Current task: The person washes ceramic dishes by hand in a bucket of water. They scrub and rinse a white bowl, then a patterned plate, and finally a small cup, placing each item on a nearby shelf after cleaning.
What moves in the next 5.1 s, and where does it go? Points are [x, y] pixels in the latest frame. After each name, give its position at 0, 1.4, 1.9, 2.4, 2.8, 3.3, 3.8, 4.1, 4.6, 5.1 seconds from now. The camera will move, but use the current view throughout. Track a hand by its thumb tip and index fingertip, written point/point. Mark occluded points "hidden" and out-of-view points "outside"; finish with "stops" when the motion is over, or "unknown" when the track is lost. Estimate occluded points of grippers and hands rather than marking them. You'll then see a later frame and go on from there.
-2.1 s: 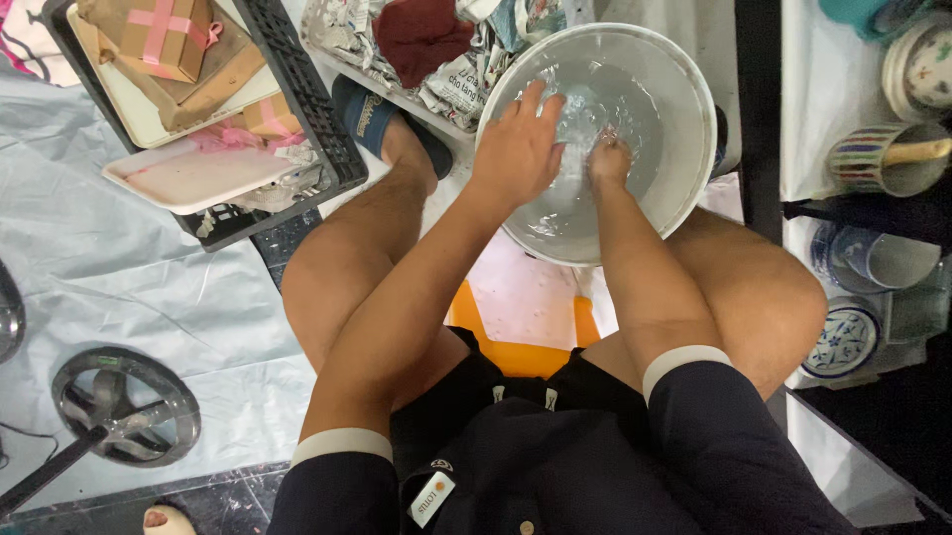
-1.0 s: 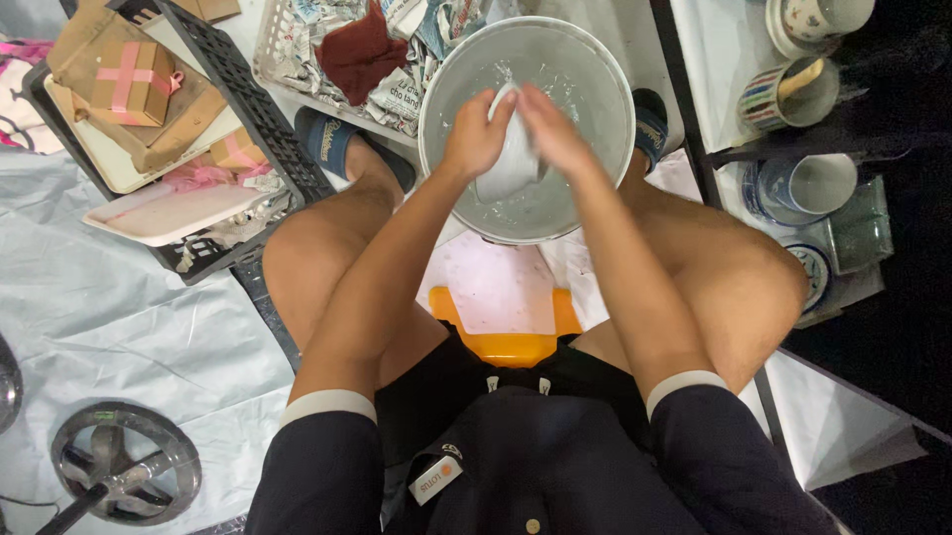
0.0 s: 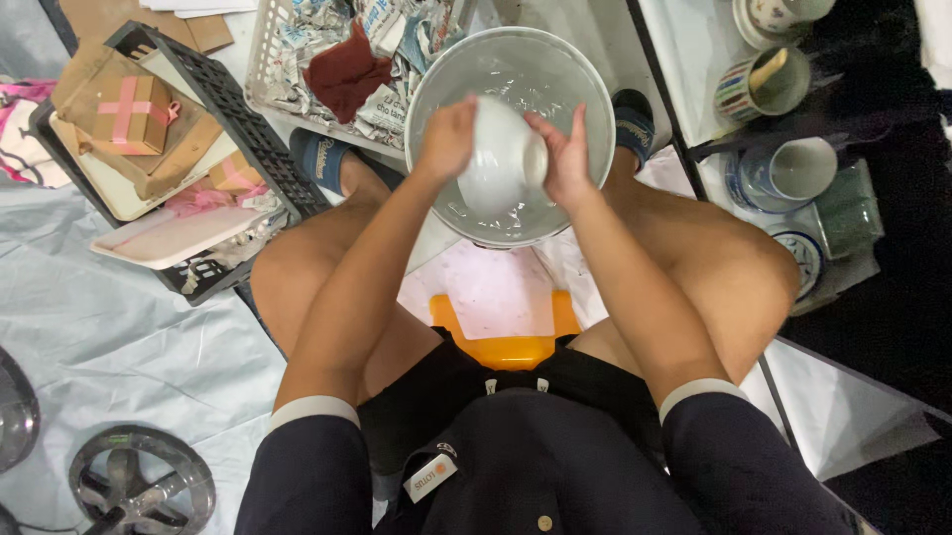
white ceramic bowl: [500, 155] [515, 142] [500, 153] [499, 148] [495, 148] [502, 143] [505, 114] [509, 119] stops
left hand: [470, 94]/[474, 121] [466, 142]/[466, 133] [464, 140]/[463, 125] [480, 118]/[462, 100] [520, 157]/[523, 118] [488, 95]/[486, 106] [526, 139]/[511, 121] [519, 171]/[515, 157] [481, 176]/[468, 152] [450, 150]/[458, 128]
right hand: [587, 104]/[519, 110] [540, 100]/[555, 125] [516, 133]/[535, 155] [541, 105]/[528, 124] [552, 111]/[526, 126] [553, 114]/[522, 121] [553, 124]/[530, 127] [588, 102]/[549, 111] [550, 136]/[558, 115] [562, 143]/[546, 90]

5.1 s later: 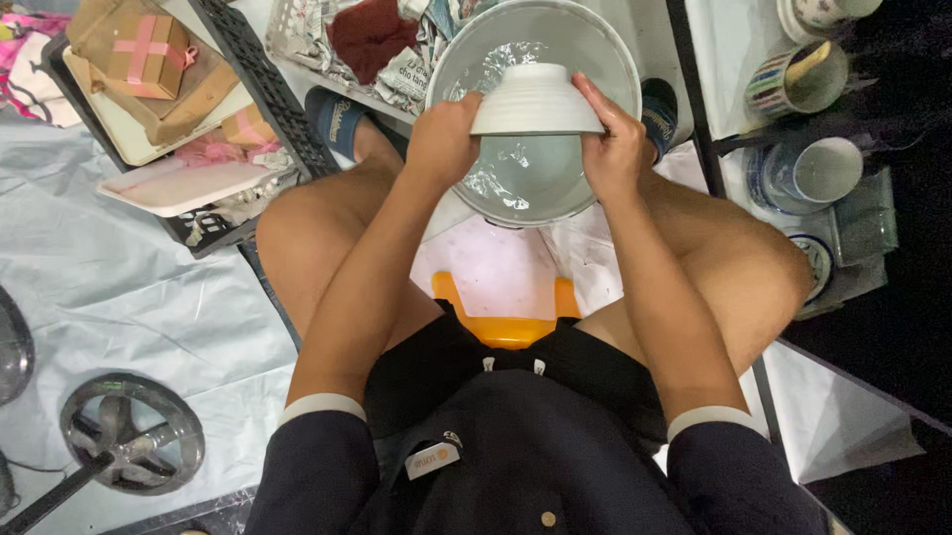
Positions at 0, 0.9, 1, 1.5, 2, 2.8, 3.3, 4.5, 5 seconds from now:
white ceramic bowl: [535, 104] [531, 103] [534, 98] [542, 90] [538, 91] [541, 58] [781, 315] [862, 373] [916, 414]
left hand: [470, 127]/[481, 104] [478, 107]/[490, 65] [477, 102]/[492, 57] [489, 92]/[486, 47] [475, 114]/[487, 68] [533, 122]/[533, 122] [654, 192]/[664, 166] [842, 526]/[855, 514] outside
right hand: [588, 128]/[578, 69] [568, 108]/[574, 53] [569, 101]/[587, 43] [594, 83]/[597, 30] [584, 99]/[580, 58] [563, 100]/[575, 81] [791, 358]/[781, 309] [859, 393]/[850, 376] outside

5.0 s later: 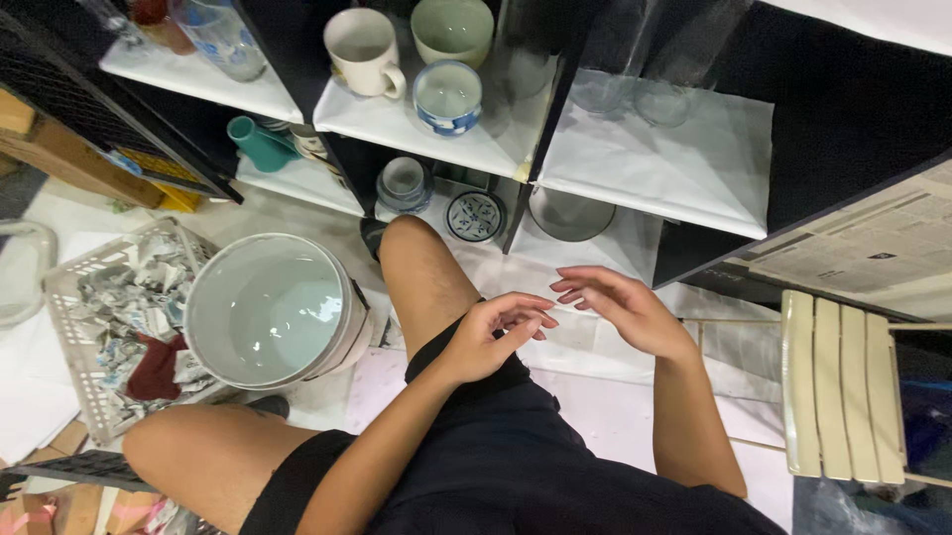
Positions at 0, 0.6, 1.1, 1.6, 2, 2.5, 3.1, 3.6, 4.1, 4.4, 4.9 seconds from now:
small blue-and-white patterned plate: [474, 215] [474, 215] [471, 249] [396, 283] [231, 297] [240, 310] [329, 329] [257, 333] [238, 313] stops
left hand: [536, 323]/[550, 306] [487, 324]/[499, 314] [476, 324]/[487, 316] [336, 325]/[344, 326] [182, 324]/[187, 331] [199, 322]/[190, 317] [193, 323]/[192, 318] [230, 324]/[223, 322] [222, 319]/[224, 310] [231, 310]/[224, 307] [233, 314]/[214, 306]
right hand: [582, 289]/[561, 269] [465, 252]/[480, 228] [480, 262]/[483, 264] [426, 305]/[434, 293] [243, 279]/[244, 260] [267, 295]/[268, 287] [326, 313]/[328, 312] [255, 315]/[251, 318] [223, 294]/[220, 294] [227, 298]/[239, 298] [217, 300]/[226, 297]

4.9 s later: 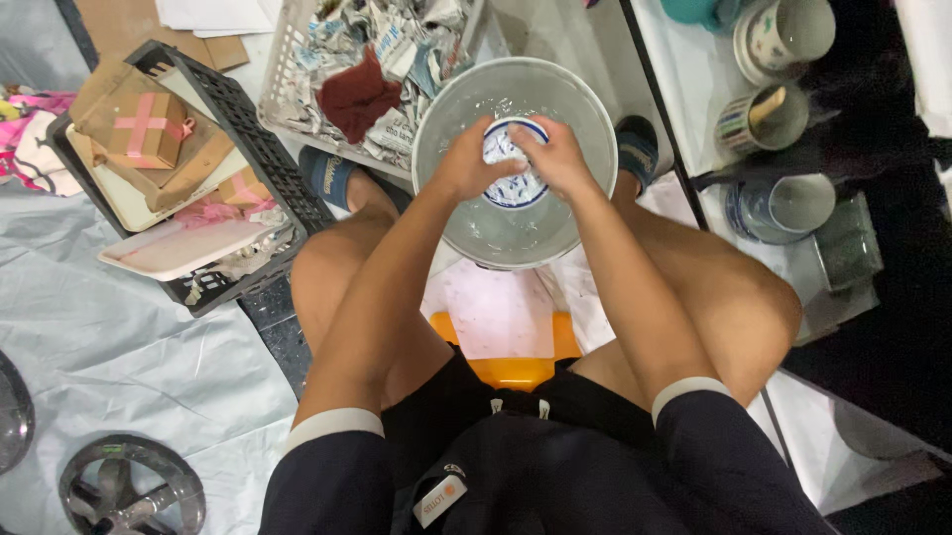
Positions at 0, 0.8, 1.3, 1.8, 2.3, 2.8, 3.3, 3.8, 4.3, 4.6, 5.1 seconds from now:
small blue-and-white patterned plate: [513, 163] [528, 141] [507, 131] [507, 163] [502, 162] [511, 156] [504, 157] [511, 164] [525, 125] [498, 113] [497, 164]
left hand: [519, 166]/[501, 129] [491, 160]/[483, 150] [505, 168]/[488, 152] [471, 154]/[473, 151] [481, 153]/[464, 137] [509, 168]/[491, 126] [504, 164]/[490, 122] [500, 165]/[491, 138] [505, 173]/[492, 145] [507, 173]/[498, 164] [487, 173]/[497, 157]
right hand: [511, 128]/[511, 124] [539, 149]/[533, 132] [526, 122]/[527, 112] [526, 154]/[524, 152] [517, 141]/[513, 142] [522, 133]/[511, 131] [515, 150]/[508, 133] [515, 145]/[510, 142] [538, 116]/[537, 105] [508, 103]/[508, 91] [516, 155]/[514, 142]

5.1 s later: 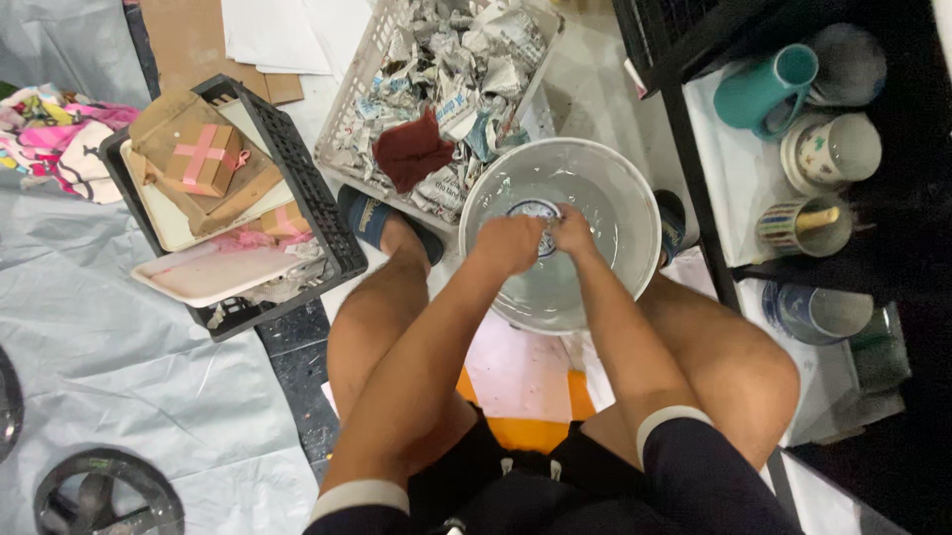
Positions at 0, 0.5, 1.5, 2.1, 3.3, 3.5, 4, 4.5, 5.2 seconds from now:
small blue-and-white patterned plate: [534, 227] [546, 230] [565, 237] [569, 231] [561, 238] [545, 242] [556, 233] stops
left hand: [528, 241]/[538, 227] [532, 227]/[519, 201] [555, 250]/[546, 211] [559, 244]/[561, 192] [524, 240]/[532, 227] [523, 236]/[532, 218] [540, 212]/[517, 204] [546, 246]/[543, 205] [554, 230]/[546, 187]
right hand: [551, 217]/[550, 204] [568, 218]/[569, 203] [583, 220]/[578, 220] [585, 213]/[579, 224] [580, 229]/[578, 221] [567, 236]/[556, 227] [584, 222]/[571, 217] [582, 222]/[575, 218] [582, 211]/[570, 198]

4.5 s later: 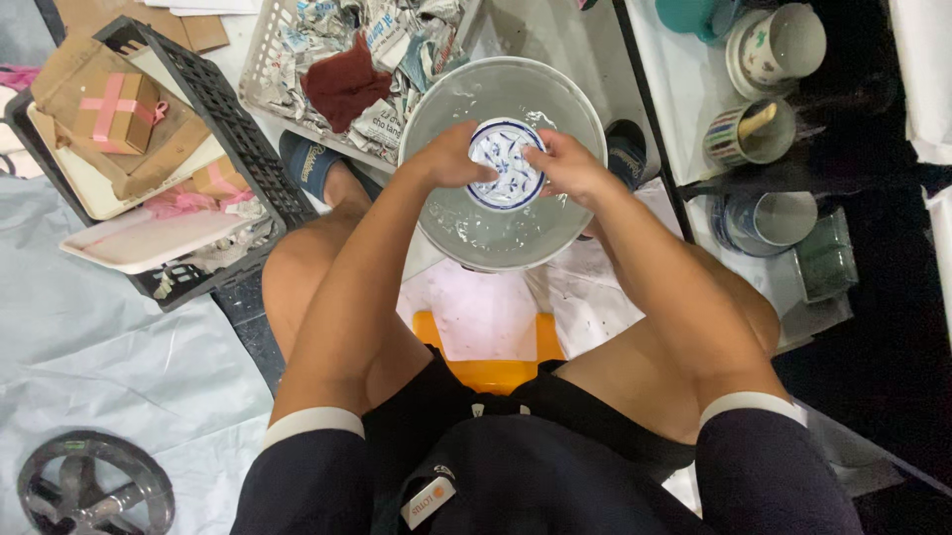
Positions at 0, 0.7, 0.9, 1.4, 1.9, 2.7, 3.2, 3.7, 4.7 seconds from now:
small blue-and-white patterned plate: [504, 163] [502, 161] [505, 158] [508, 151] [498, 133] [485, 195] [494, 170] [495, 168] [497, 161]
left hand: [493, 181]/[486, 140] [496, 160]/[485, 118] [502, 183]/[485, 117] [487, 159]/[496, 130] [482, 191]/[471, 158] [477, 173]/[466, 148] [494, 172]/[468, 120] [490, 178]/[486, 130] [489, 163]/[485, 127]
right hand: [526, 152]/[520, 150] [523, 139]/[512, 128] [514, 139]/[515, 121] [511, 153]/[508, 134] [515, 127]/[509, 112] [508, 178]/[500, 176] [520, 152]/[513, 150] [514, 147]/[503, 140] [508, 147]/[500, 136]

